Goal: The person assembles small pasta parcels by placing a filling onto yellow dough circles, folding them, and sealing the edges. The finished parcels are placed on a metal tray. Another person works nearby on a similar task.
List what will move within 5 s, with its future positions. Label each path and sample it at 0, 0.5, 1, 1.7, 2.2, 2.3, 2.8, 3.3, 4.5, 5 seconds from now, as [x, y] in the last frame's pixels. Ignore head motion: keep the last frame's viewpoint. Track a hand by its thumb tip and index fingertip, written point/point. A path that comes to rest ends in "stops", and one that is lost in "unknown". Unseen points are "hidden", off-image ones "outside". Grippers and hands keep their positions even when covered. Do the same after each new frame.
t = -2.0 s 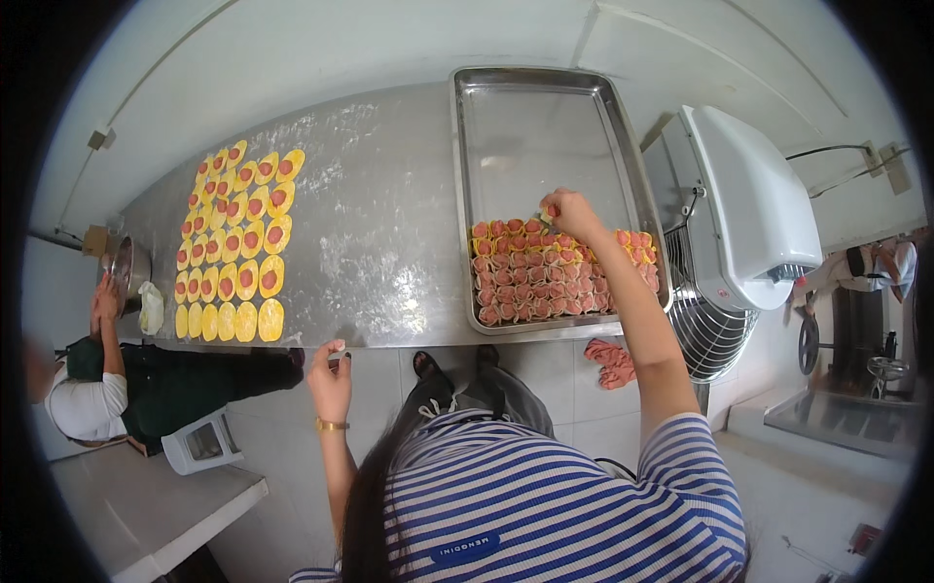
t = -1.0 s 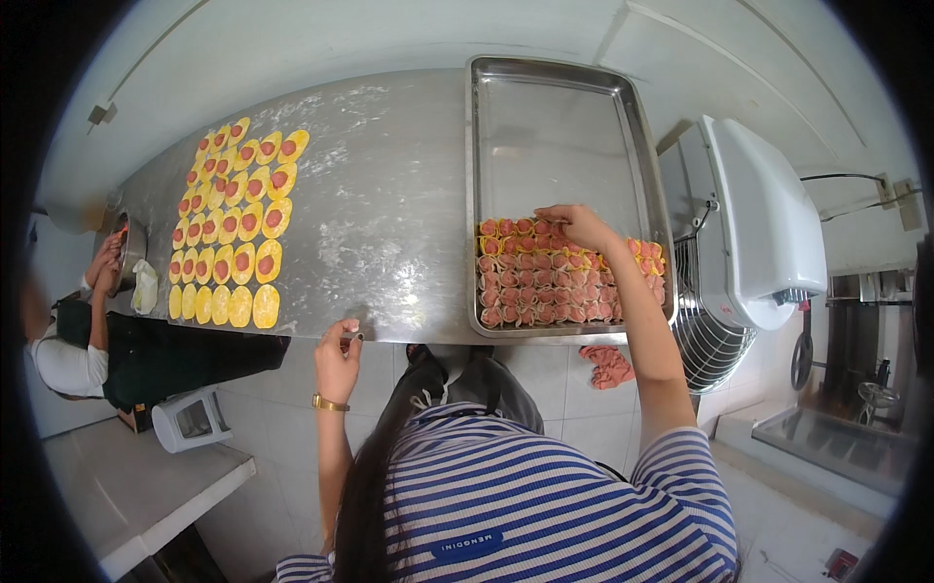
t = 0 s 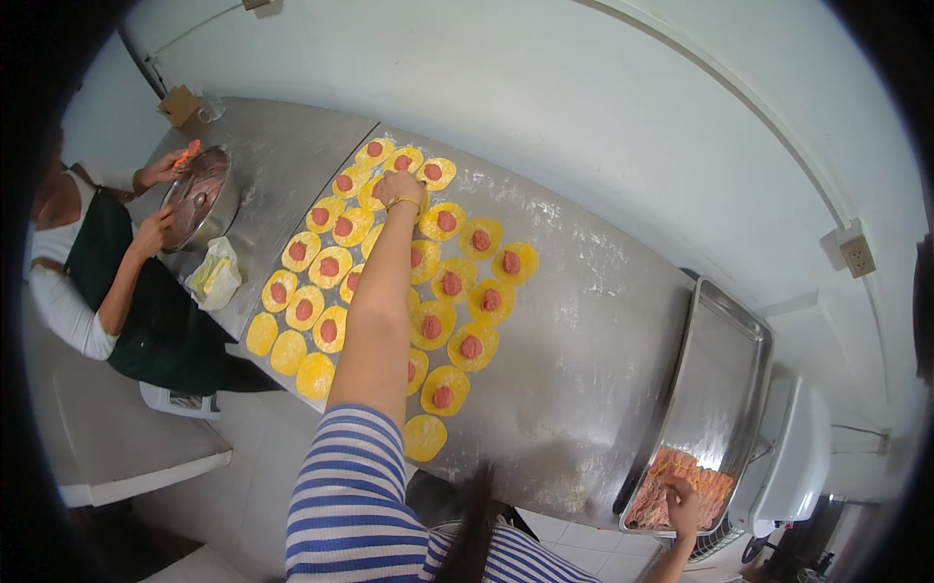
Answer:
yellow dough circle with pink filling: [435, 172] [416, 159] [490, 317] [552, 469] [548, 469] [553, 471] [562, 459] [565, 463] [574, 476] [575, 478]
left hand: [413, 179]/[402, 180] [398, 153]/[405, 148] [449, 316]/[468, 309] [518, 465]/[530, 450] [518, 460]/[528, 448] [525, 462]/[535, 448] [540, 455]/[546, 444] [552, 461]/[553, 448] [560, 477]/[561, 466] [561, 479]/[562, 467]
right hand: [669, 493]/[669, 479] [676, 498]/[678, 487] [697, 450]/[689, 434] [690, 431]/[681, 420] [689, 443]/[682, 434] [700, 433]/[700, 420] [577, 454]/[573, 445] [571, 464]/[572, 449] [581, 476]/[582, 460] [583, 481]/[580, 467]

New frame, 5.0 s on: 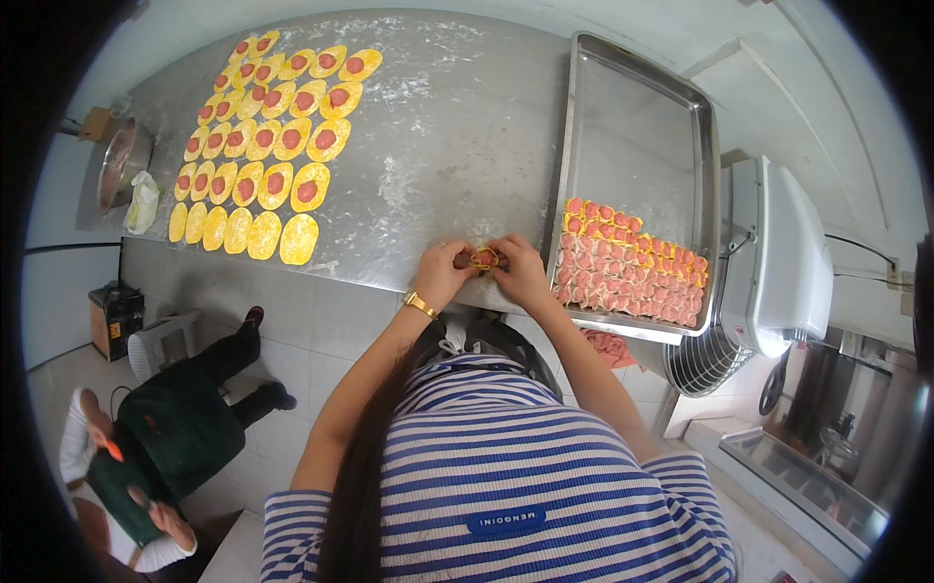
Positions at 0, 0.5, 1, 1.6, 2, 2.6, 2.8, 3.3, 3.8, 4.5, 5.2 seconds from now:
yellow dough circle with pink filling: [483, 258] [481, 257] [483, 257] [481, 255] [590, 213] [635, 221] [634, 223] hidden hidden hidden [648, 230]
yellow dough circle with pink filling: [266, 42] [266, 42] [266, 42] [266, 42] [266, 42] [266, 42] [266, 42] [266, 42] [270, 47] [306, 1] [486, 157]
left hand: [474, 268]/[471, 252] [477, 270]/[472, 258] [477, 266]/[472, 253] [468, 266]/[469, 248] [415, 264]/[415, 249] [437, 271]/[437, 252] [438, 272]/[439, 253] [311, 89]/[310, 91] [259, 62]/[251, 66] [279, 9]/[285, 8] [449, 147]/[474, 154]
right hand: [500, 266]/[490, 247] [499, 262]/[485, 244] [497, 265]/[485, 243] [492, 259]/[487, 240] [595, 218]/[597, 201] [644, 226]/[636, 216] [645, 227]/[635, 218] [657, 226]/[651, 207] [601, 266]/[591, 246] [494, 160]/[482, 142] [517, 156]/[501, 155]

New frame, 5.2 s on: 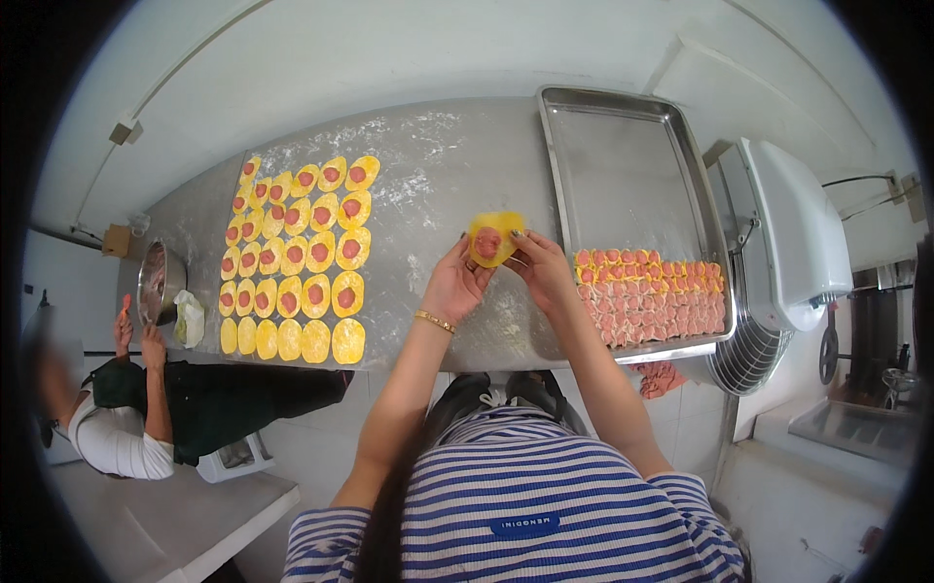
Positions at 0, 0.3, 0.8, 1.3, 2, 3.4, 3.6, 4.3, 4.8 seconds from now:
yellow dough circle with pink filling: [493, 239] [483, 246] [477, 268] [500, 299] [504, 301] [513, 310] stops
left hand: [460, 237]/[483, 237] [460, 248]/[472, 241] [453, 273]/[461, 261] [480, 307]/[482, 296] [492, 309]/[492, 297] [509, 321]/[500, 298] [510, 323]/[505, 303] stops
right hand: [519, 231]/[505, 233] [511, 271]/[486, 275] [521, 273]/[510, 271] [517, 288]/[516, 287] [516, 305]/[512, 295] [532, 310]/[522, 295] [529, 314]/[519, 299] [537, 316]/[524, 300] [530, 320]/[520, 302]

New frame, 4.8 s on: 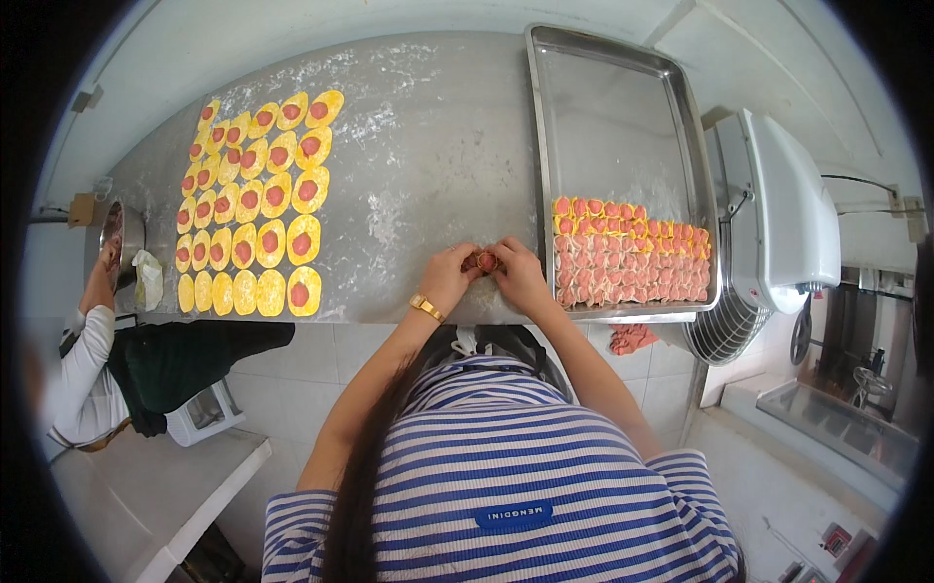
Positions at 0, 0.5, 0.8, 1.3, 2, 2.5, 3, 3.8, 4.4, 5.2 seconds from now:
yellow dough circle with pink filling: [485, 262] [475, 256] [556, 218] [635, 202] [638, 209] hidden hidden hidden [654, 213] [654, 213]
yellow dough circle with pink filling: [209, 112] [209, 112] [209, 112] [209, 112] [209, 112] [209, 112] [216, 118] [397, 124] [456, 253] [447, 240]
left hand: [479, 268]/[476, 252] [467, 268]/[465, 244] [419, 274]/[418, 254] [437, 286]/[436, 269] [428, 269]/[431, 254] [219, 132]/[221, 137] [211, 128]/[204, 137] [368, 132]/[383, 119] [440, 259]/[444, 239] [432, 258]/[430, 240]
right hand: [498, 269]/[488, 250] [493, 264]/[481, 252] [569, 227]/[563, 208] [645, 207]/[636, 197] [650, 210]/[635, 201] [637, 216]/[622, 196] [553, 232]/[533, 211] [450, 145]/[442, 138] [476, 255]/[470, 237] [469, 252]/[466, 235]

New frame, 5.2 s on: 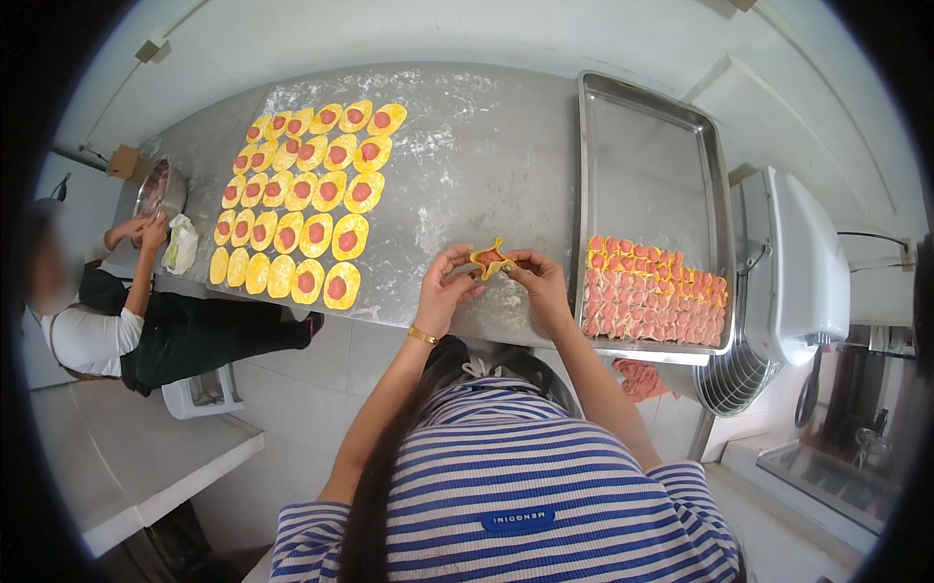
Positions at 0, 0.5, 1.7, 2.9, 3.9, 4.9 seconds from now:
yellow dough circle with pink filling: [490, 258] [497, 282] [501, 290] [519, 286] [689, 260] hidden
yellow dough circle with pink filling: [340, 286] [340, 286] [340, 286] [344, 278] [337, 286] [517, 255]
left hand: [473, 273]/[473, 256] [485, 295]/[483, 288] [497, 304]/[490, 290] [354, 296]/[350, 293] [316, 297]/[322, 287] [473, 262]/[478, 245]
right hand: [507, 274]/[506, 257] [506, 293]/[503, 266] [514, 293]/[504, 280] [522, 294]/[517, 276] [683, 259]/[673, 250] [663, 226]/[658, 207]

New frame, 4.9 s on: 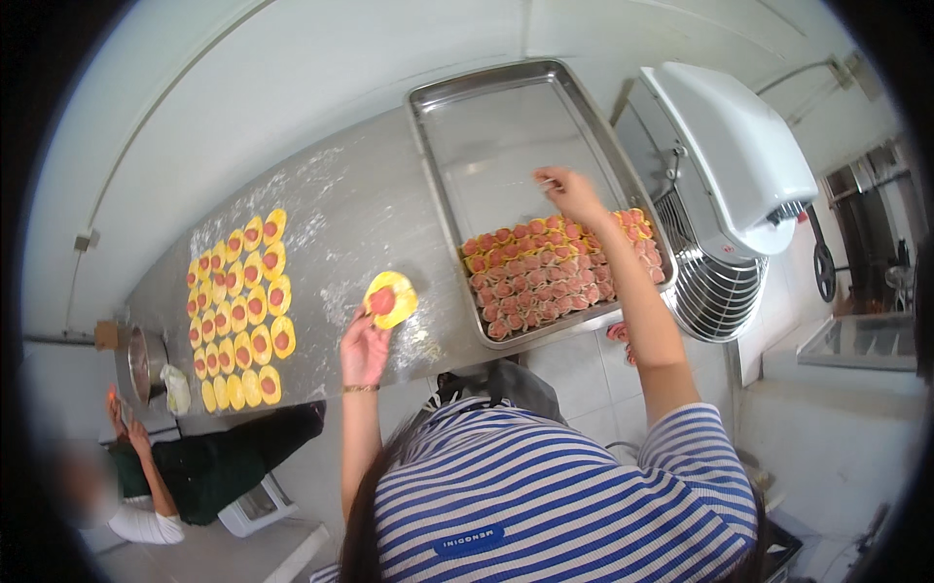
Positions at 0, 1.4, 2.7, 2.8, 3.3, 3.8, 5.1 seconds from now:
yellow dough circle with pink filling: [388, 299] [400, 319] [418, 336] [420, 335] [420, 337] [420, 335] [608, 192]
left hand: [366, 319]/[367, 302] [399, 335]/[392, 320] [426, 346]/[420, 330] [427, 345]/[421, 332] [432, 344]/[423, 336] [428, 341]/[420, 332] [286, 343]/[288, 340]
right hand: [544, 193]/[531, 177] [422, 323]/[417, 305] [443, 330]/[428, 320] [446, 332]/[429, 320] [443, 331]/[426, 321] [447, 330]/[427, 317] [607, 201]/[602, 187]

